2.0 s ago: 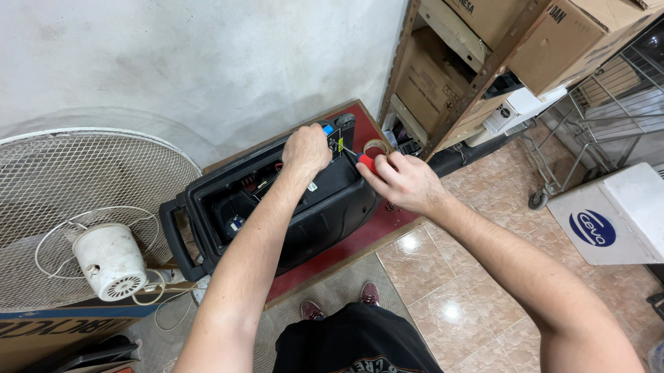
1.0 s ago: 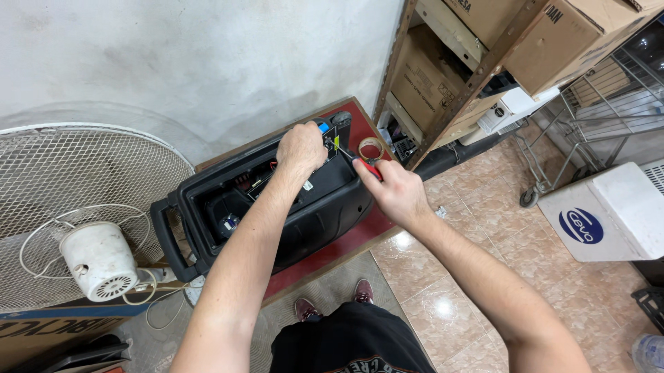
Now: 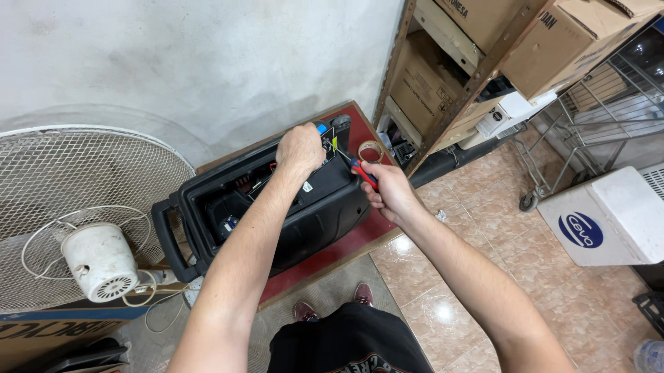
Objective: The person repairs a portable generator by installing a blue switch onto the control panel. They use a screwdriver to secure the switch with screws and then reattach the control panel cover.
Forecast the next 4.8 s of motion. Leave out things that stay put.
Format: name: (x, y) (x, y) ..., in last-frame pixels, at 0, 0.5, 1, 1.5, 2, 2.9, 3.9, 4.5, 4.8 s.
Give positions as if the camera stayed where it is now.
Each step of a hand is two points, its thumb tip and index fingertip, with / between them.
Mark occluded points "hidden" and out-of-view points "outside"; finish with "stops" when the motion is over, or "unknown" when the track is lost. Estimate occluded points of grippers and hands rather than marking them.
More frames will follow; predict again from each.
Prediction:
right hand: (360, 161)/(360, 171) (360, 177)/(352, 166) (357, 182)/(349, 170) (354, 164)/(349, 169) (364, 184)/(362, 166) (359, 188)/(356, 167) (350, 177)/(363, 172) (350, 171)/(354, 184) (346, 180)/(356, 172)

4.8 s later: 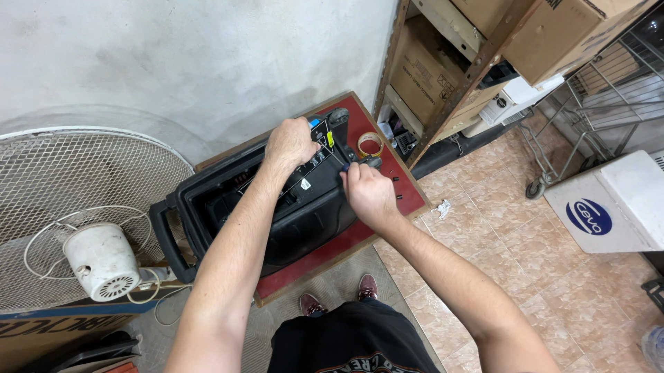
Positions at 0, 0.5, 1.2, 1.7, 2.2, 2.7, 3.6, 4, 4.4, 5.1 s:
red and blue screwdriver: (345, 168) (347, 163) (350, 165) (349, 168) (361, 147) (358, 162) (351, 166) (348, 164) (352, 162) (347, 168)
black control panel with circuit board: (292, 162) (290, 159) (292, 159) (294, 162) (306, 183) (301, 189) (288, 165) stops
left hand: (316, 144)/(304, 132) (315, 143)/(302, 131) (316, 143)/(304, 131) (315, 144)/(303, 132) (344, 188)/(328, 153) (332, 186)/(325, 172) (319, 151)/(306, 124) (317, 147)/(304, 123) stops
right hand: (343, 175)/(353, 166) (345, 169)/(354, 167) (349, 156)/(349, 169) (348, 158)/(347, 174) (351, 154)/(354, 156) (350, 175)/(357, 168) (354, 174)/(352, 159) (348, 171)/(347, 154) (349, 173)/(343, 157) (348, 175)/(346, 160)

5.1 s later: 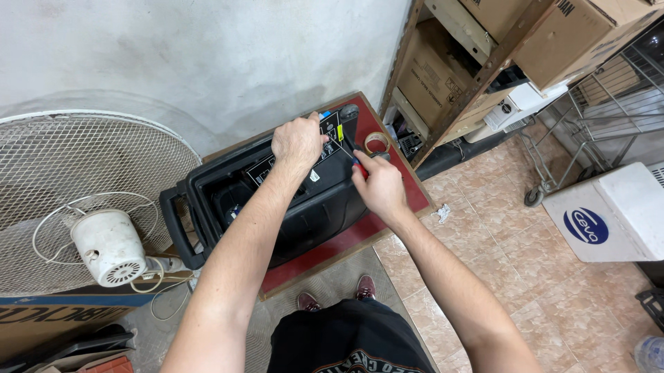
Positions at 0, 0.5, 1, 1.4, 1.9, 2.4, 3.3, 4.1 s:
red and blue screwdriver: (356, 162) (354, 159) (352, 157) (352, 155) (351, 152) (350, 151) (350, 147) (355, 162)
right hand: (357, 168)/(355, 153) (357, 166)/(355, 151) (356, 165)/(353, 150) (354, 163)/(353, 147) (352, 162)/(351, 145) (352, 163)/(350, 146) (348, 149)/(347, 146) (347, 171)/(355, 165)

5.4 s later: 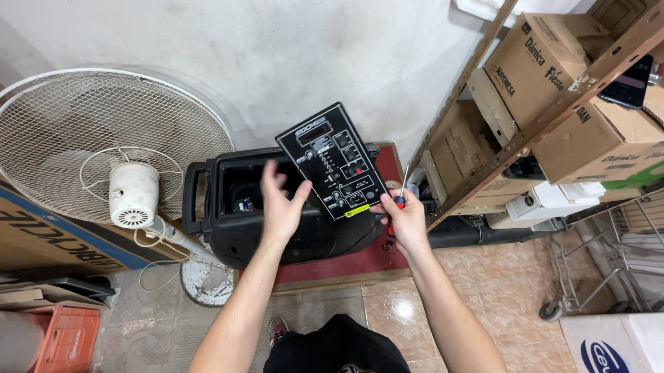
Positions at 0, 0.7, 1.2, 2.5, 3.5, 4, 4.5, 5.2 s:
red and blue screwdriver: (400, 197) (385, 182) (385, 184) (370, 175) (366, 185) (327, 174) (321, 177) (323, 179)
black control panel with circuit board: (333, 163) (341, 173) (338, 164) (308, 174) (306, 186) (271, 182) (269, 189) (267, 191)
left hand: (311, 184)/(271, 162) (320, 196)/(320, 182) (306, 181)/(280, 144) (269, 173)/(268, 167) (269, 183)/(264, 177) (234, 181)/(221, 189) (233, 183)/(221, 192) (235, 181)/(223, 186)
right hand: (383, 195)/(385, 196) (368, 182)/(372, 177) (371, 178)/(376, 175) (354, 170)/(358, 167) (354, 184)/(356, 181) (316, 176)/(319, 173) (313, 187)/(316, 181) (314, 184)/(318, 179)

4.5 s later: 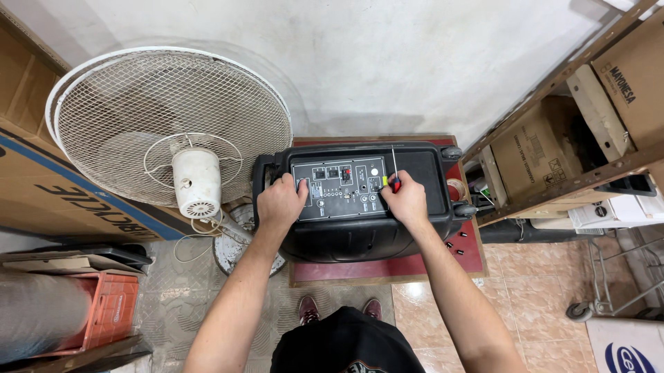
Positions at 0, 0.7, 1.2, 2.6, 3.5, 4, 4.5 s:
red and blue screwdriver: (396, 179) (399, 182) (388, 182) (368, 190) (367, 195) (367, 195) (411, 185)
left hand: (304, 181)/(290, 190) (305, 178)/(292, 182) (315, 188)/(309, 181) (325, 200)/(321, 199) (321, 208)/(318, 195) stops
right hand: (387, 189)/(390, 183) (389, 186)/(393, 181) (374, 188)/(380, 183) (364, 198)/(367, 195) (361, 202)/(364, 196) (362, 202)/(364, 196) (401, 188)/(413, 177)

